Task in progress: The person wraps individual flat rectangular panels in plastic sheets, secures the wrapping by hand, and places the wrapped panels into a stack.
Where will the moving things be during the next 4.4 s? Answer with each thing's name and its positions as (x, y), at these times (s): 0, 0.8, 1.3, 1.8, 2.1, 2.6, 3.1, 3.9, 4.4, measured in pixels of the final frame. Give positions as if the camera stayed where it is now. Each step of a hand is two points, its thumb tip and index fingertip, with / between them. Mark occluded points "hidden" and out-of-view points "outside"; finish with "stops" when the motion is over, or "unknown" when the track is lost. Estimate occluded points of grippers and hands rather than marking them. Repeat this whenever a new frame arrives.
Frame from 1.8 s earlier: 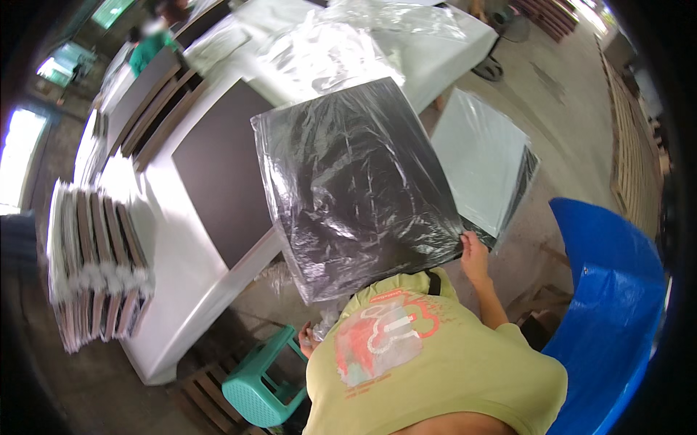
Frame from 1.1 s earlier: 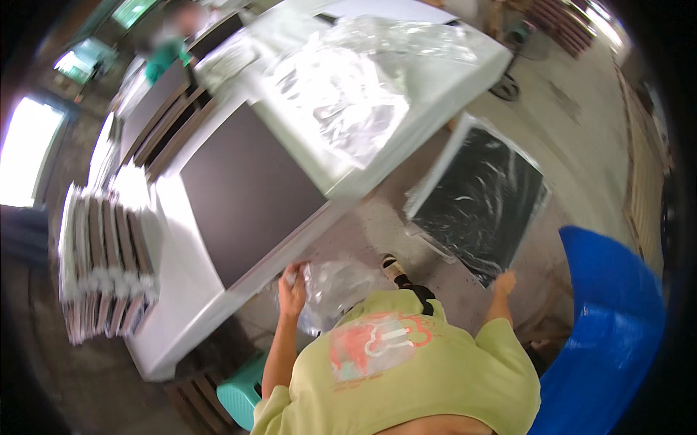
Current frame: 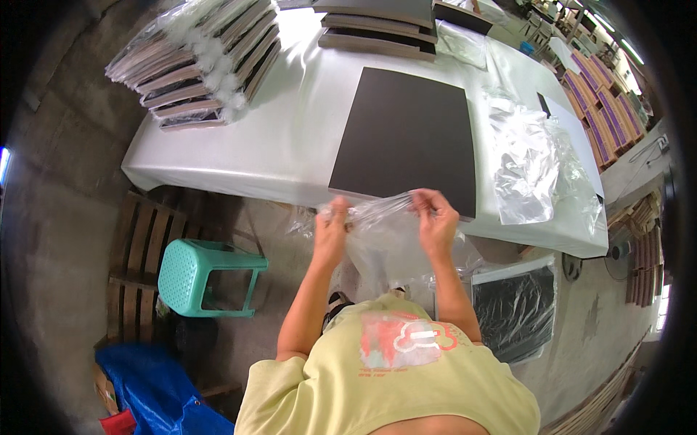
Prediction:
dark and white flat panel: (407, 139) (407, 139) (407, 139) (407, 139) (407, 139) (407, 139) (407, 139) (414, 138) (409, 171)
clear plastic bag: (387, 239) (386, 261) (394, 252) (424, 247) (360, 266) (351, 273) (431, 243) (401, 212) (396, 258)
left hand: (339, 199)/(345, 217) (390, 239)/(393, 238) (289, 229)/(326, 165) (253, 251)/(300, 179) (240, 231)/(279, 173) (222, 226)/(252, 187) (276, 209)/(300, 185) (329, 197)/(327, 177) (320, 243)/(318, 237)
right hand: (425, 195)/(422, 197) (436, 254)/(425, 234) (484, 232)/(457, 221) (505, 256)/(490, 230) (480, 262)/(464, 249) (462, 297)/(437, 292) (545, 288)/(535, 248) (470, 223)/(479, 209) (477, 259)/(480, 254)

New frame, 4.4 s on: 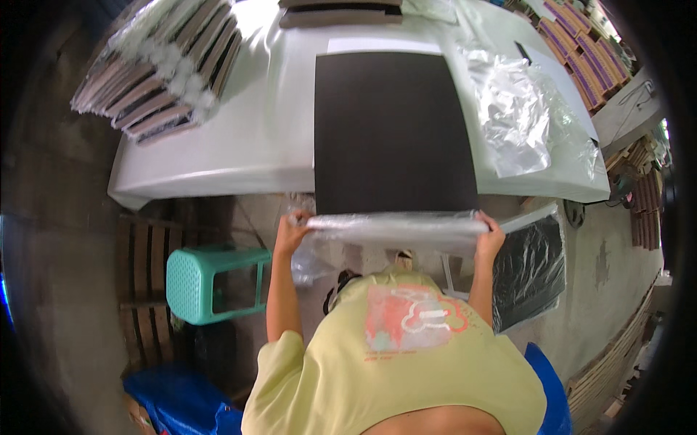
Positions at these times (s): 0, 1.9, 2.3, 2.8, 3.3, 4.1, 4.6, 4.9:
dark and white flat panel: (392, 136) (432, 130) (405, 187) (405, 182) (413, 179) (529, 279) (529, 273) (529, 273)
clear plastic bag: (394, 228) (444, 57) (408, 128) (404, 176) (412, 179) (529, 279) (529, 273) (529, 273)
clear plastic bag: hidden hidden hidden hidden hidden (375, 267) (438, 218) (420, 202)
left hand: (314, 226)/(311, 220) (345, 127)/(319, 91) (308, 164)/(302, 153) (300, 265)/(304, 245) (294, 229)/(296, 227) (413, 221)/(410, 214) (373, 146)/(418, 114) (428, 177)/(389, 135)
right hand: (478, 216)/(481, 211) (534, 114)/(548, 108) (489, 167)/(494, 155) (485, 254)/(488, 243) (487, 232)/(487, 229) (517, 326)/(524, 332) (482, 226)/(489, 211) (420, 189)/(425, 181)

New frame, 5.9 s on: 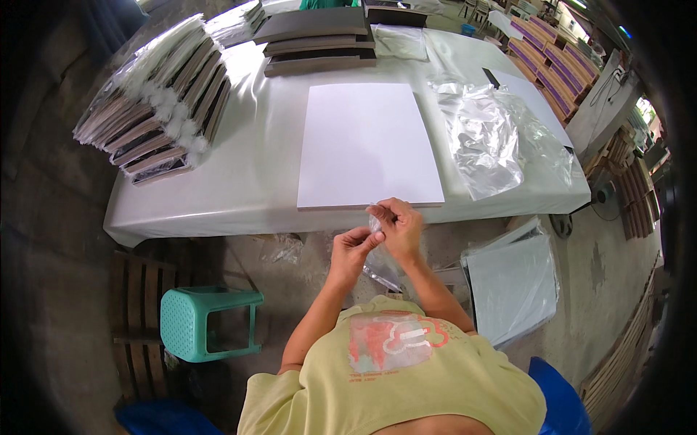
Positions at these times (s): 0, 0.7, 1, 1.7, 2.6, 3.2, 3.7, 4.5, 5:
clear plastic bag: (379, 256) (365, 250) (337, 243) (384, 255) (376, 262) (429, 260) (345, 241) (371, 259) (379, 241)
left hand: (382, 235)/(383, 231) (352, 225)/(336, 229) (246, 239)/(248, 244) (383, 205)/(381, 209) (256, 310)/(286, 293) (309, 302)/(318, 282) (207, 257)/(241, 208) (224, 262)/(237, 234) (258, 246)/(269, 236)
right hand: (372, 209)/(378, 209) (372, 211)/(372, 182) (416, 194)/(416, 182) (401, 206)/(401, 213) (485, 202)/(482, 206) (543, 206)/(538, 180) (516, 234)/(504, 213) (479, 258)/(443, 239) (508, 256)/(488, 224)

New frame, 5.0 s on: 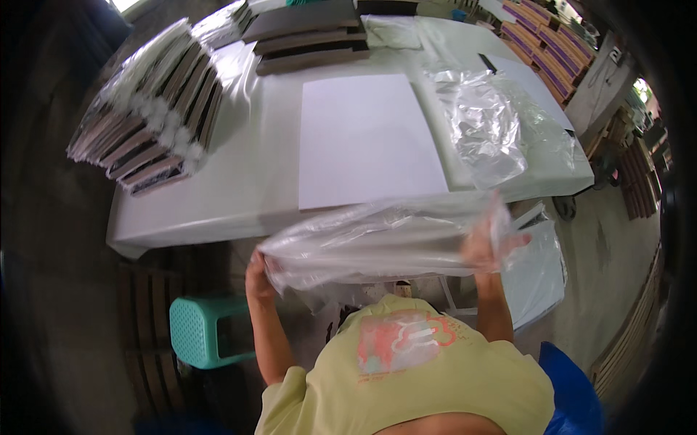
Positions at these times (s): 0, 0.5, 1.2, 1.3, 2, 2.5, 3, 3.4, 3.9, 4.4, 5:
dark and white flat panel: (367, 139) (367, 143) (361, 139) (364, 141) (363, 149) (367, 181) (370, 178) (374, 75) (408, 89) (384, 231) (389, 223)
clear plastic bag: (383, 241) (372, 216) (359, 215) (361, 209) (373, 221) (377, 261) (375, 232) (374, 74) (413, 60) (382, 166) (386, 223)
clear plastic bag: hidden hidden hidden hidden hidden hidden hidden (285, 203) (289, 221) hidden hidden
left hand: (260, 255)/(270, 243) (293, 223)/(283, 213) (281, 210)/(275, 193) (286, 206)/(285, 191) (299, 234)/(293, 219) (301, 265)/(297, 260) (295, 225)/(290, 222) (221, 122)/(223, 99) (264, 107)/(259, 107) (306, 208)/(296, 202) (294, 318)/(293, 300)
right hand: (516, 248)/(494, 217) (449, 200)/(453, 186) (435, 205)/(436, 187) (434, 203)/(438, 187) (450, 209)/(453, 195) (454, 247)/(457, 243) (450, 203)/(450, 198) (544, 123)/(539, 115) (545, 105)/(549, 98) (461, 183)/(465, 183) (473, 307)/(473, 297)

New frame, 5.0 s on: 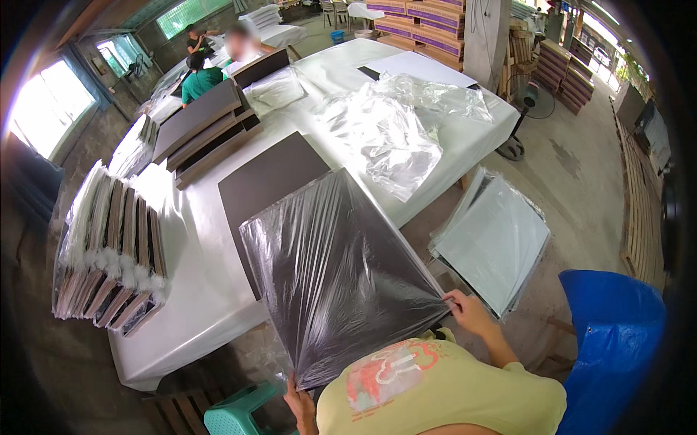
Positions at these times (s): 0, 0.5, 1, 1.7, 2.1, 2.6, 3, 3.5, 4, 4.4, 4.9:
dark and white flat panel: (335, 277) (354, 264) (503, 248) (493, 242) stops
clear plastic bag: (335, 277) (354, 264) (503, 248) (493, 242) stops
clear plastic bag: hidden hidden (350, 350) (360, 300) (352, 308) (358, 301) (354, 301) (350, 301) (360, 298) (361, 303) (299, 352)
left hand: (301, 388)/(293, 374) (309, 348)/(304, 343) (369, 307)/(367, 305) (316, 262)/(328, 233) (346, 265)/(336, 253) (353, 270)/(341, 259) (340, 269)/(337, 270) (333, 271)/(328, 272) (344, 290)/(342, 278) (283, 372)/(283, 363) (260, 368)/(258, 350)
right hand: (455, 307)/(450, 299) (422, 271)/(427, 251) (523, 295)/(528, 291) (448, 249)/(448, 241) (346, 259)/(340, 254) (345, 257)/(344, 252) (343, 265)/(337, 248) (342, 265)/(336, 261) (356, 244)/(355, 257) (418, 180)/(408, 189) (382, 281)/(364, 254)

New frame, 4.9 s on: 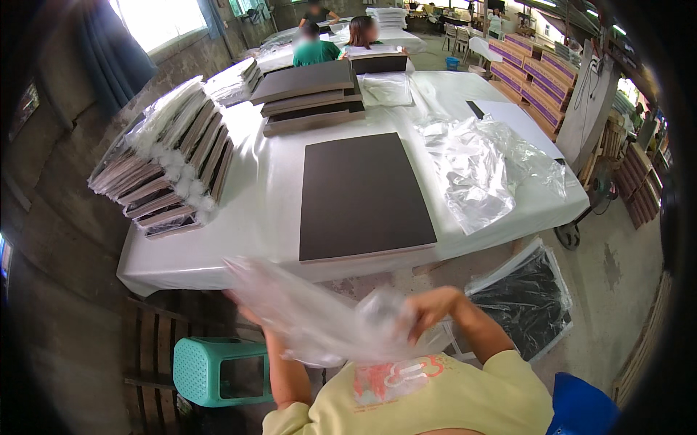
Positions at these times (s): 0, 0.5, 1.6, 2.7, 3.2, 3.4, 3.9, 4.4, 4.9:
dark flat panel: (363, 196) (363, 196) (363, 196) (373, 201) (367, 240) (370, 245) stops
clear plastic bag: (327, 315) (337, 286) (367, 280) (393, 264) (380, 313) (381, 321) (370, 316) (367, 316) (363, 305)
left hand: (280, 315)/(288, 298) (233, 295)/(243, 273) (295, 291)/(294, 275) (324, 281)/(322, 267) (307, 321)/(305, 315) (313, 329)/(309, 321) (304, 315)/(301, 314) (289, 310)/(292, 307) (294, 287)/(294, 283)
right hand: (428, 286)/(424, 256) (471, 275)/(431, 261) (465, 260)/(461, 260) (457, 229)/(463, 219) (453, 287)/(455, 277) (455, 304)/(455, 292) (451, 308)/(457, 301) (451, 310)/(455, 302) (435, 305)/(447, 279)

